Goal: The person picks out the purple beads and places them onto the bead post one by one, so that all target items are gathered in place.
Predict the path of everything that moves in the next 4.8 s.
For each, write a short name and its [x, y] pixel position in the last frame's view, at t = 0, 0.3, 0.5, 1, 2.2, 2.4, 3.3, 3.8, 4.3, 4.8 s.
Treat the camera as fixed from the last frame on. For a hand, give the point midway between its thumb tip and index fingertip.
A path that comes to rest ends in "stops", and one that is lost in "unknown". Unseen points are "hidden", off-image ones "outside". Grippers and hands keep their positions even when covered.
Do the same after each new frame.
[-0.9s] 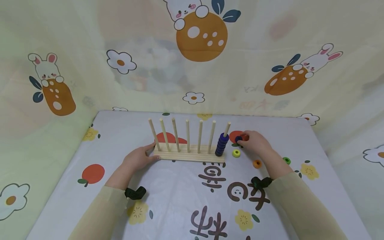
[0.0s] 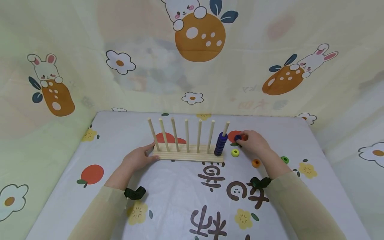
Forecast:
purple wooden bead: [238, 138] [239, 137] [239, 135] [240, 134] [238, 129] [238, 127] [235, 121] [229, 120] [227, 123] [224, 133]
right hand: [244, 138] [244, 137] [244, 136] [246, 135] [243, 130] [243, 129] [240, 122] [235, 122] stops

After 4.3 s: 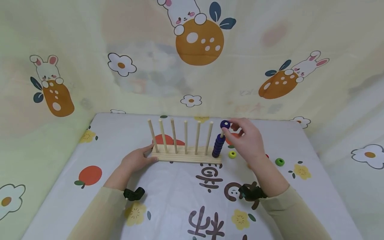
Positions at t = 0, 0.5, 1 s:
purple wooden bead: [225, 125] [222, 134] [222, 134]

